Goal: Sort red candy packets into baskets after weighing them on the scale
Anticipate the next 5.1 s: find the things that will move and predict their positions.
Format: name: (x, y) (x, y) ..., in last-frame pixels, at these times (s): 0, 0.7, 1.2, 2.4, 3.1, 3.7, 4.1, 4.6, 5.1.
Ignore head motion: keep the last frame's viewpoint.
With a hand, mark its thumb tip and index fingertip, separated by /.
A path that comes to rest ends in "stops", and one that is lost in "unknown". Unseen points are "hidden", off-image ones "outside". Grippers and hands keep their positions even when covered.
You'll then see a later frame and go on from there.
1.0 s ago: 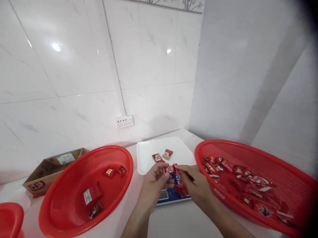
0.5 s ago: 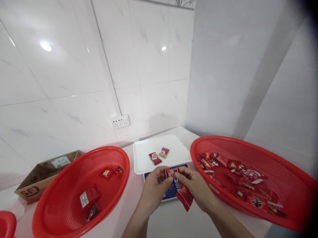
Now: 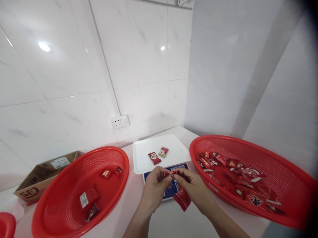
small red candy packet: (171, 173) (173, 173) (172, 171) (170, 170) stops
red packet with black character: (182, 198) (181, 197) (187, 193) (181, 188) (183, 189) (185, 192) stops
left hand: (172, 176)/(170, 175) (172, 176)/(169, 176) (169, 173)/(170, 170) (164, 172)/(169, 169) (165, 173)/(169, 170) (164, 173)/(168, 169) (167, 173)/(168, 168) (165, 169)/(164, 169) (165, 169)/(162, 165)
right hand: (173, 174)/(170, 174) (174, 172)/(170, 171) (173, 169)/(169, 165) (176, 171)/(170, 172) (178, 171)/(171, 168) (177, 167)/(175, 160) (176, 167)/(175, 163) stops

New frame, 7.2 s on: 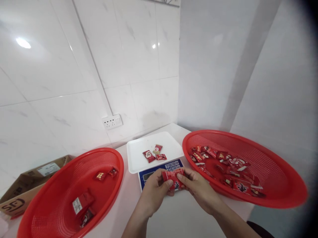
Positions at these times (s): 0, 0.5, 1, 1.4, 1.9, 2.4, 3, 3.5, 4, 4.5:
red packet with black character: (174, 180) (169, 165) (166, 142) (161, 145) (156, 148) (152, 147) stops
pink and gold candy packet: (158, 149) (158, 149) (153, 151) (148, 150) (143, 153) stops
left hand: (174, 180)/(173, 178) (152, 175)/(154, 161) (136, 163)/(136, 158) (139, 163)/(138, 158) (139, 164)/(139, 160) (126, 164)/(128, 161) (143, 170)/(140, 164) (143, 170)/(141, 165) (142, 168)/(141, 165) (149, 167)/(149, 166)
right hand: (177, 173)/(175, 175) (172, 162)/(170, 160) (157, 157)/(157, 148) (156, 147)/(158, 141) (142, 162)/(142, 150) (165, 148)/(162, 141) unknown

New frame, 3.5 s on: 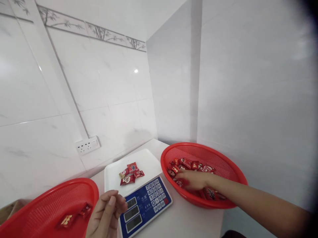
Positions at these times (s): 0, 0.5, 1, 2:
red and white candy packet: hidden hidden (179, 161) (145, 184)
left hand: (114, 199)/(115, 193) (113, 197)/(114, 193) (122, 194)/(124, 192) (124, 192)/(122, 193)

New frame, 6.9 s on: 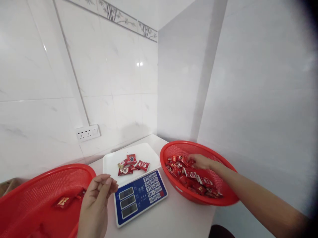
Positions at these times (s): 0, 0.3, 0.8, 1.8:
red candy packet with gold print: hidden (157, 170) (145, 187) (143, 198)
left hand: (110, 178)/(108, 177) (131, 182)/(131, 178) (142, 190)/(142, 190) (139, 185)/(138, 183)

